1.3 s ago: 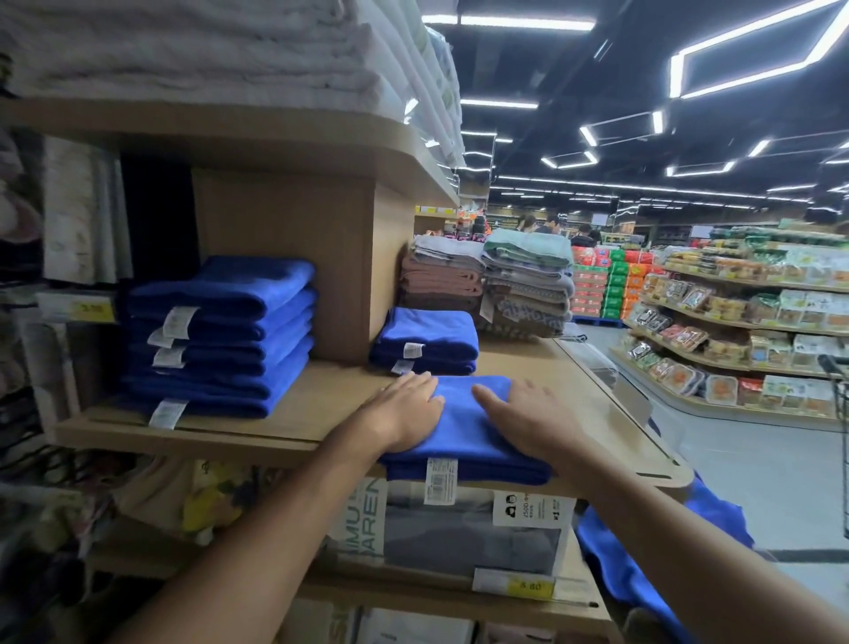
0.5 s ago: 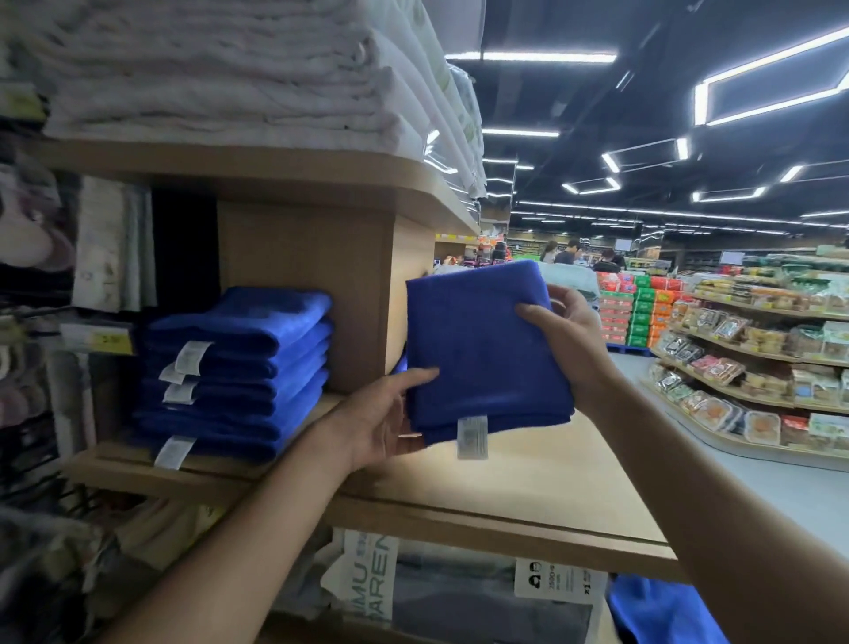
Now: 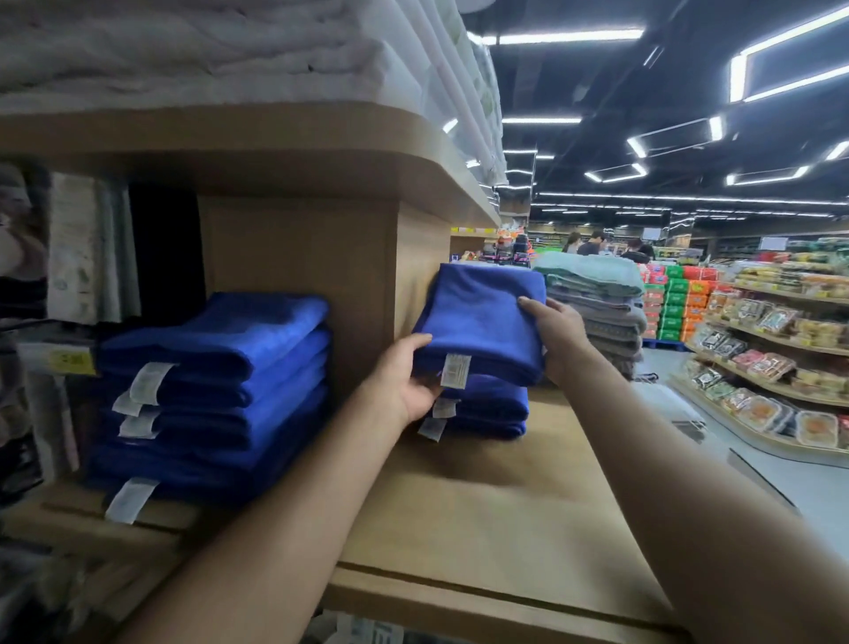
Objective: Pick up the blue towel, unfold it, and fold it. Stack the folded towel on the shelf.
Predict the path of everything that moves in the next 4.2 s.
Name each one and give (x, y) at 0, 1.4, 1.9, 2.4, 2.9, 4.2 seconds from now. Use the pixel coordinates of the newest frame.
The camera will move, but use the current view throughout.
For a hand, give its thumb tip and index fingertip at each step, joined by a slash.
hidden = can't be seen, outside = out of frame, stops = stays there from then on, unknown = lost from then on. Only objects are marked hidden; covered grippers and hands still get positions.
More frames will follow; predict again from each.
blue towel: (480, 321) (472, 358) stops
blue towel: hidden outside outside outside outside (565, 625)
left hand: (444, 340)/(444, 339) (642, 546)/(605, 492) (643, 545)/(609, 493) (646, 546)/(608, 492) (666, 551)/(638, 514) (486, 549)/(424, 564)
right hand: (514, 301)/(520, 301) outside outside/(828, 643) outside outside (553, 372)/(559, 392)

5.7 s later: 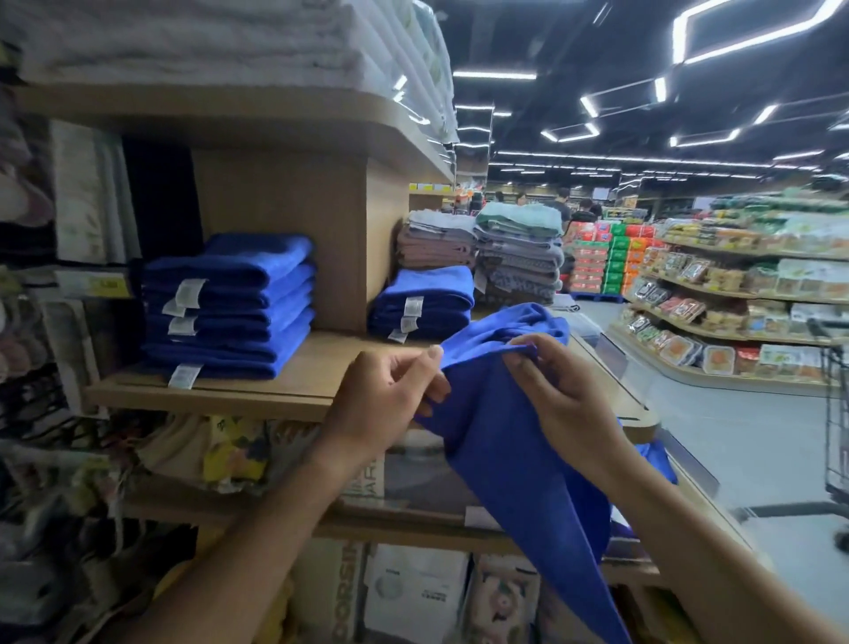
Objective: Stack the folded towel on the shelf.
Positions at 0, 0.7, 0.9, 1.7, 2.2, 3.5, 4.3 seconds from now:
blue towel: (511, 432) (509, 425) (510, 429) (523, 420) (526, 425) (526, 421) (539, 432)
left hand: (440, 348)/(449, 391) (448, 347)/(435, 352) (475, 356)/(476, 351) (495, 350)/(501, 337) (506, 336)/(490, 326) (480, 294)/(487, 283) (528, 329)/(538, 331)
right hand: (506, 357)/(503, 371) (502, 365)/(517, 386) (516, 359)/(523, 374) (543, 342)/(527, 348) (553, 349)/(535, 348) (549, 348)/(534, 365) (534, 342)/(535, 347)

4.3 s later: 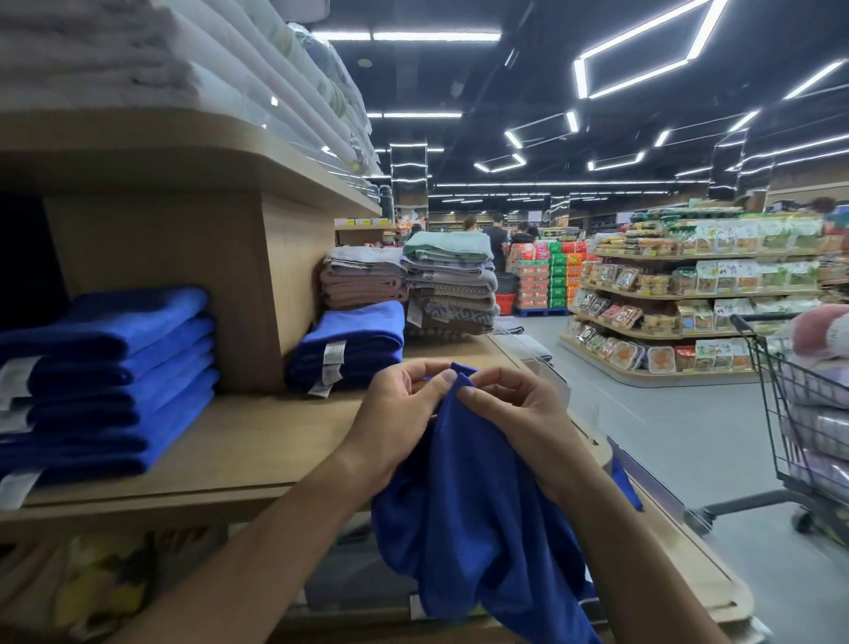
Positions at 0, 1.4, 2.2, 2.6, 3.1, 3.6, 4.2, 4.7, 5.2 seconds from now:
blue towel: (478, 498) (367, 331) (222, 331) (234, 335) (227, 339) (272, 340) (254, 347) (238, 344) (265, 351)
left hand: (453, 372)/(464, 373) (353, 12)/(367, 21) outside (230, 5)/(242, 9) (238, 27)/(247, 30) (245, 33)/(250, 34) (248, 37)/(250, 41) (250, 44)/(255, 47) (227, 29)/(232, 35)
right hand: (459, 388)/(461, 394) (400, 222)/(436, 242) (360, 461)/(317, 486) (357, 343)/(360, 342) (328, 324)/(323, 351) (385, 318)/(394, 314) (388, 412)/(440, 372) (246, 526)/(287, 434) (417, 380)/(402, 418)

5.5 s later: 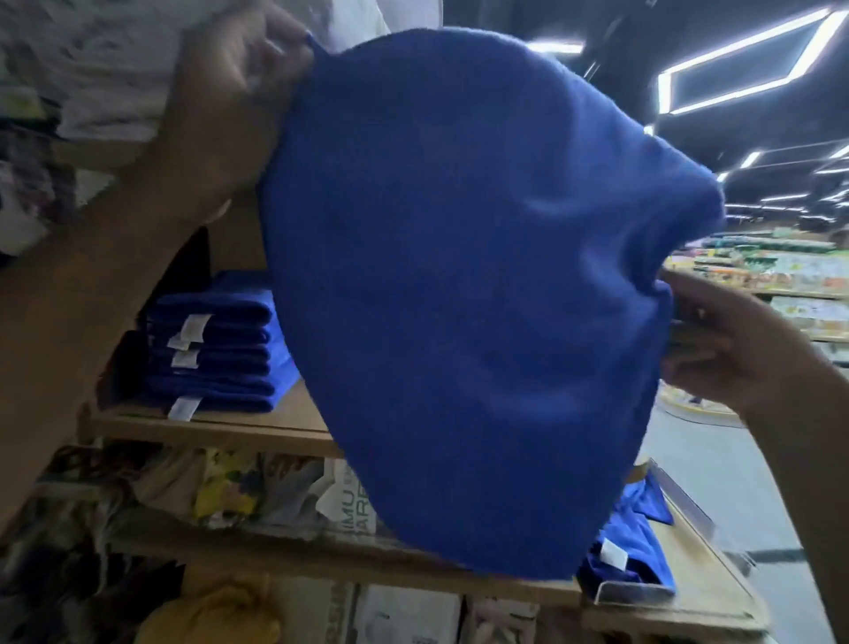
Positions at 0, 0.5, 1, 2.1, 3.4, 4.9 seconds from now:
blue towel: (471, 299) (439, 478) (432, 495) (426, 503) (446, 475) (455, 438)
left hand: (318, 54)/(319, 53) (349, 352)/(352, 357) (351, 370)/(352, 376) (354, 368)/(355, 373) (323, 305)/(326, 310) (320, 363)/(328, 392)
right hand: (653, 279)/(678, 302) (546, 400)/(543, 399) (507, 424)/(510, 423) (592, 449)/(584, 446) (589, 340)/(585, 340) (623, 425)/(612, 443)

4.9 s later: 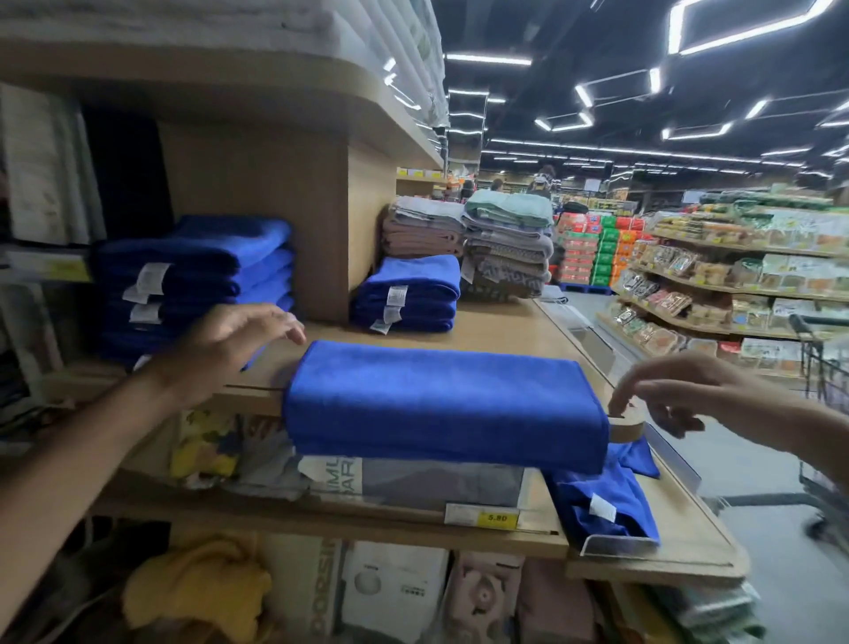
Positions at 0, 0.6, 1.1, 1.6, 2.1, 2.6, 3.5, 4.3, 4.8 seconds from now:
blue towel: (444, 398) (439, 392) (441, 364) (444, 365) (459, 371) (453, 372) (463, 364) (415, 367) (421, 371)
left hand: (292, 317)/(304, 349) (399, 360)/(390, 343) (415, 358)/(414, 347) (400, 356)/(392, 357) (413, 359)/(409, 343) (416, 359)/(412, 334) (439, 336)/(436, 355) (395, 308)/(407, 304) (396, 344)/(393, 327)
right hand: (627, 384)/(612, 403) (468, 370)/(491, 355) (478, 381)/(479, 367) (503, 358)/(501, 360) (417, 356)/(436, 365) (525, 371)/(560, 355) (448, 273)/(462, 265) (421, 318)/(427, 336) (438, 335)/(470, 340)

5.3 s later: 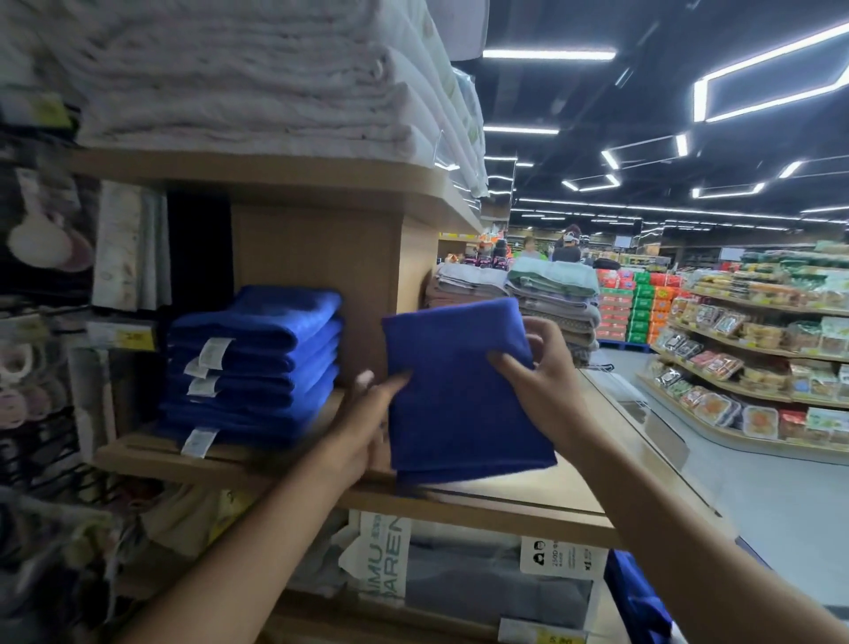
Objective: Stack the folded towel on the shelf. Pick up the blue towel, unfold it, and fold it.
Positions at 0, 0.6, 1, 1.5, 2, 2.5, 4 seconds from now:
blue towel: (464, 389) (473, 291) (461, 331) (467, 332) (461, 328) (455, 333) (455, 333)
blue towel: (637, 598) (637, 598) (637, 598) (637, 598) (637, 598) (723, 616) (556, 457)
left hand: (420, 372)/(396, 366) (440, 294)/(445, 296) (420, 344)/(428, 325) (446, 345)/(460, 333) (476, 358)/(489, 343) (581, 466)/(582, 447) (501, 447)/(489, 424)
right hand: (492, 354)/(510, 326) (500, 278)/(506, 284) (487, 326)/(493, 325) (496, 320)/(490, 325) (608, 346)/(607, 359) (661, 565)/(663, 550) (623, 217)/(615, 227)

